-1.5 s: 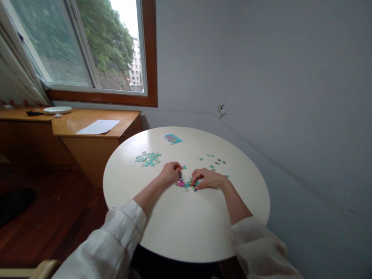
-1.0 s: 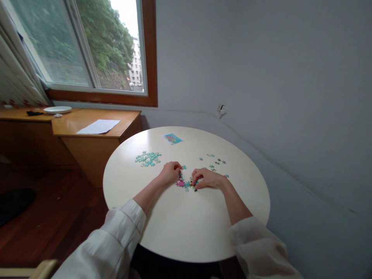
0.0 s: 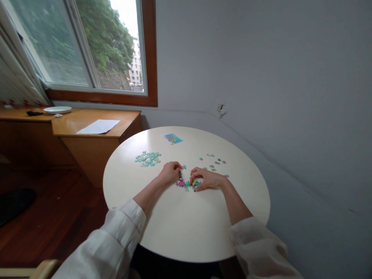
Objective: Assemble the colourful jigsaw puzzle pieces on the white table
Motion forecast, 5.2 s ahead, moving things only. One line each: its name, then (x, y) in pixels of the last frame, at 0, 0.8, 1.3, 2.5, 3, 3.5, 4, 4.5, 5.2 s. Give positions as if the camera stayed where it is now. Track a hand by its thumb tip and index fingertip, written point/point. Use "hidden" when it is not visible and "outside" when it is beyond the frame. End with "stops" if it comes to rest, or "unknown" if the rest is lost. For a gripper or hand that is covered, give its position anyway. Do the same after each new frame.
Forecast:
right hand: (196, 192)/(191, 185) (195, 193)/(192, 187) (194, 189)/(192, 185) (192, 185)/(193, 182) (193, 188)/(193, 182) (194, 190)/(192, 183) (194, 186)/(192, 181) (194, 188)/(192, 182) (196, 166)/(199, 167)

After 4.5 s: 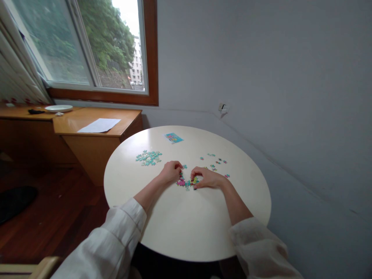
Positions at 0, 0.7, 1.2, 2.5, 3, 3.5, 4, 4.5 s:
left hand: (178, 169)/(182, 169) (178, 169)/(183, 169) (178, 169)/(183, 170) (175, 162)/(179, 162) stops
right hand: (195, 187)/(193, 181) (196, 166)/(200, 167) (203, 160)/(206, 162) (219, 151)/(217, 156) (236, 152)/(230, 158) (242, 151)/(240, 159) (235, 154)/(239, 161) (231, 156)/(229, 159)

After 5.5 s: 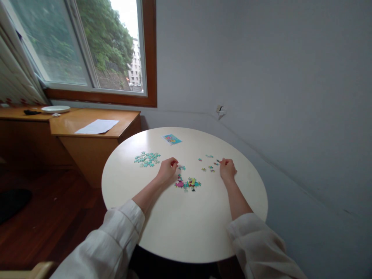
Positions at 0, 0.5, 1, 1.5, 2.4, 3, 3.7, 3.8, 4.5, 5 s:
pink and teal jigsaw piece: (216, 164) (215, 164) (215, 165) (214, 165) (214, 162) (188, 168) (186, 169) stops
left hand: (174, 164)/(179, 164) (177, 162)/(177, 163) (175, 165)/(174, 166) (174, 167)/(173, 166) (183, 163)/(178, 165) (185, 166)/(184, 170) (187, 171)/(183, 171) (188, 171)/(183, 171) (186, 170)/(185, 168) (186, 171)/(183, 171)
right hand: (223, 160)/(221, 162) (216, 165)/(216, 164) (214, 165)/(217, 166) (214, 165)/(217, 167) (214, 163)/(213, 162) (189, 169)/(189, 166) stops

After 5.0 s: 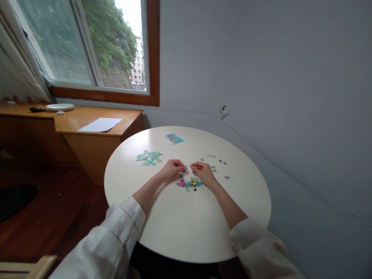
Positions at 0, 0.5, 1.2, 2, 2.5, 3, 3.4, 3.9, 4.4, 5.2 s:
pink and teal jigsaw piece: (185, 168) (186, 170) (187, 175) (186, 177) stops
left hand: (187, 170)/(184, 170) (187, 170)/(187, 170) (188, 174)/(187, 175) (186, 175)/(187, 176) (185, 177)/(187, 178) (184, 177)/(186, 178) (184, 177)/(186, 179) (184, 177)/(186, 178) stops

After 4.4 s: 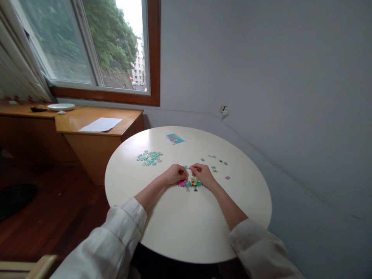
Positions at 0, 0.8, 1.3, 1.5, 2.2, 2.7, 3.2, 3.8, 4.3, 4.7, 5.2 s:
left hand: (185, 178)/(186, 179) (186, 179)/(185, 177) (183, 173)/(184, 176) (183, 173)/(184, 175) (180, 169)/(181, 171) (179, 169)/(181, 171) (180, 169)/(182, 171) (180, 169)/(182, 172) (179, 170)/(182, 172) (179, 168)/(181, 170) (179, 166)/(180, 169)
right hand: (189, 168)/(189, 171) (189, 169)/(189, 171) (189, 169)/(189, 171) (190, 171)/(188, 171) (192, 176)/(185, 178) (192, 178)/(185, 180) (192, 173)/(188, 174) (195, 166)/(196, 167) (199, 167)/(204, 169) (201, 165)/(206, 168) (199, 164)/(202, 166)

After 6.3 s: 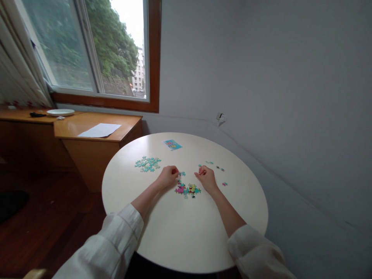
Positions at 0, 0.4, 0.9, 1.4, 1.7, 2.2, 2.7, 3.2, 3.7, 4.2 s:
right hand: (195, 173)/(202, 175) (197, 173)/(202, 175) (197, 174)/(203, 175) (198, 174)/(201, 176) (194, 175)/(200, 177) (189, 176)/(190, 177) (206, 172)/(205, 170) (210, 174)/(210, 174) (209, 175)/(207, 173) (206, 174)/(206, 173)

